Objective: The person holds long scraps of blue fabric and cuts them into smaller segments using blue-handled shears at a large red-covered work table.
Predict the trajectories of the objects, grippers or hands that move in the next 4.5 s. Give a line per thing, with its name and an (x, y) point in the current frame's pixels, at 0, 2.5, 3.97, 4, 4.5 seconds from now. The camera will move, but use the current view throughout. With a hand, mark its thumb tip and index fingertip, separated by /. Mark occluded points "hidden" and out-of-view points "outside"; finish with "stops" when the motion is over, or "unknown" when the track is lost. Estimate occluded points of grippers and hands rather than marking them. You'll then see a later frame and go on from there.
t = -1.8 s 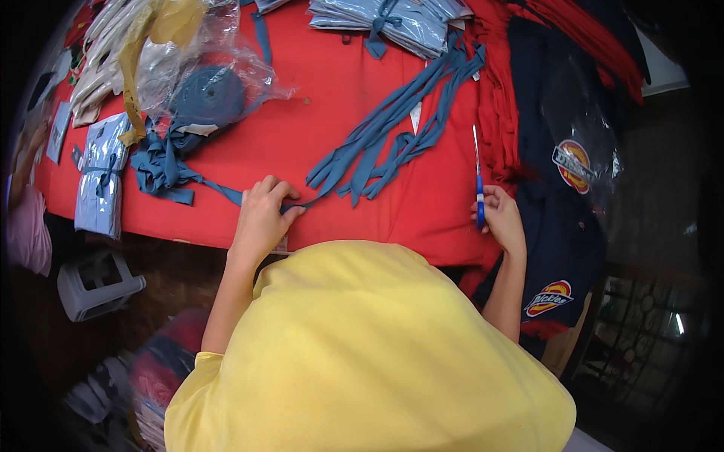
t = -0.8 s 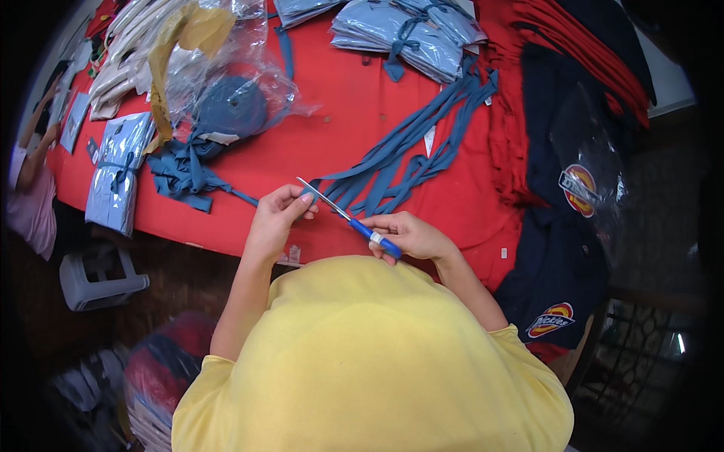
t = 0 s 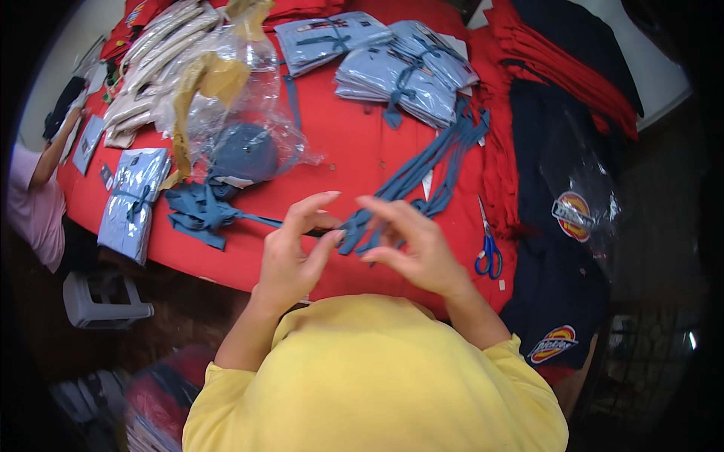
long blue fabric strip: (271, 224) (411, 277) (337, 264) (338, 258) (321, 264)
left hand: (332, 234)/(328, 194) (316, 244)/(313, 220) (305, 266)/(308, 260) (306, 267)/(310, 260) (303, 274)/(296, 269)

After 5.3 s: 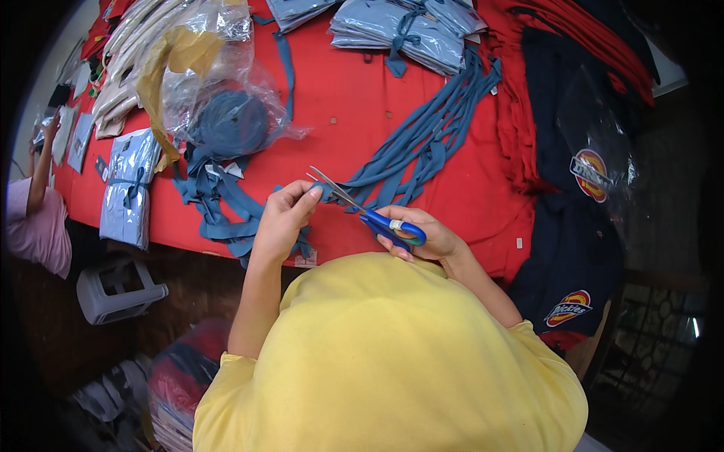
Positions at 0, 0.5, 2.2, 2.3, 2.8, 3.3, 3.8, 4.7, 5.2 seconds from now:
blue-handled shears: (371, 217) (500, 182) (522, 186) (522, 186) (522, 186) (512, 189) (470, 230) (422, 243) (407, 233)
long blue fabric strip: (317, 190) (328, 195) (484, 108) (477, 95) (400, 154) (347, 188) (343, 205) (354, 184) (354, 189)
left hand: (318, 190)/(322, 198) (328, 198)/(335, 196) (274, 194)/(279, 184) (285, 224)/(286, 214) (348, 214)/(350, 221) (367, 209)/(362, 205) (353, 216)/(349, 211) (353, 184)/(355, 189) (358, 188)/(360, 195)
right hand: (396, 216)/(372, 221) (494, 198)/(499, 186) unknown

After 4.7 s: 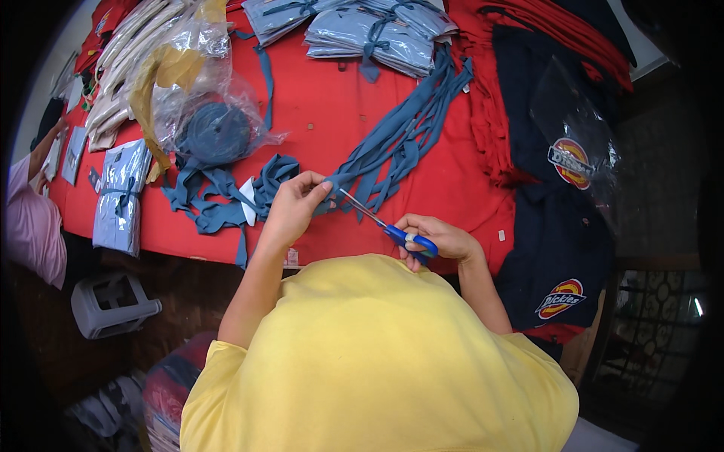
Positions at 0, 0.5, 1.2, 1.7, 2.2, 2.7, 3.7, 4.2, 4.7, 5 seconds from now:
blue-handled shears: (391, 231) (378, 223) (447, 170) (450, 175) (450, 175) (450, 175) (461, 199) (381, 224) (417, 215) (460, 188)
long blue fabric strip: (330, 184) (330, 190) (330, 201) (376, 127) (360, 138) (382, 188) (335, 205) (329, 190) (321, 211) (332, 193)
left hand: (329, 185)/(331, 190) (334, 187)/(336, 195) (344, 198)/(344, 191) (283, 180)/(282, 174) (135, 104)/(149, 91) (292, 183)/(290, 189) (323, 213)/(322, 216) (331, 191)/(331, 197) (326, 201)/(327, 207) (334, 193)/(331, 172)
right hand: (404, 242)/(395, 235) (395, 234)/(378, 226) (446, 181)/(452, 167) (554, 94)/(560, 83) (666, 192)/(661, 175) (489, 40)/(485, 38) (463, 217)/(470, 200) (404, 229)/(387, 236) (425, 217)/(418, 207) (466, 205)/(472, 187)

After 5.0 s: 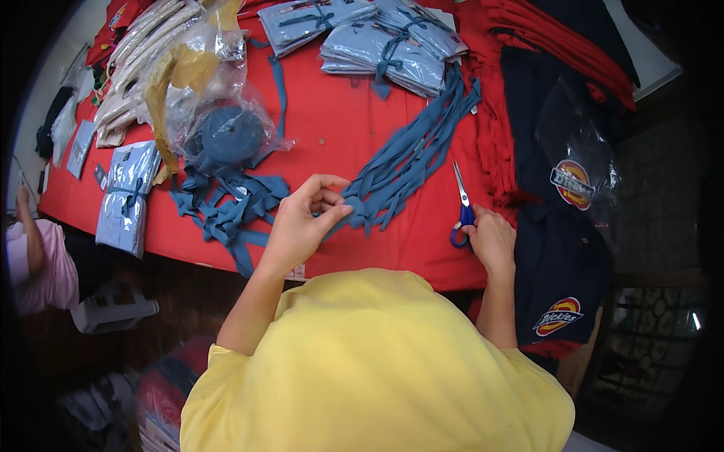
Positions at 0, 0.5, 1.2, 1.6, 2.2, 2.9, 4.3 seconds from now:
blue-handled shears: (465, 208) (466, 209) (467, 210) (467, 210) (467, 210) (405, 250) (366, 235)
long blue fabric strip: (344, 209) (351, 153) (438, 146) (388, 154) (320, 224) (320, 219) (322, 207)
left hand: (345, 209)/(343, 189) (328, 186)/(330, 176) (268, 205)/(266, 198) (280, 246)/(273, 242) (321, 247)/(301, 239) (327, 228)/(309, 223) (318, 209)/(318, 212)
right hand: (470, 225)/(477, 208) (406, 115)/(403, 112) (632, 95)/(631, 92) (520, 52)/(518, 51) (470, 210)/(475, 196) (418, 270)/(407, 250) (384, 254)/(369, 237)

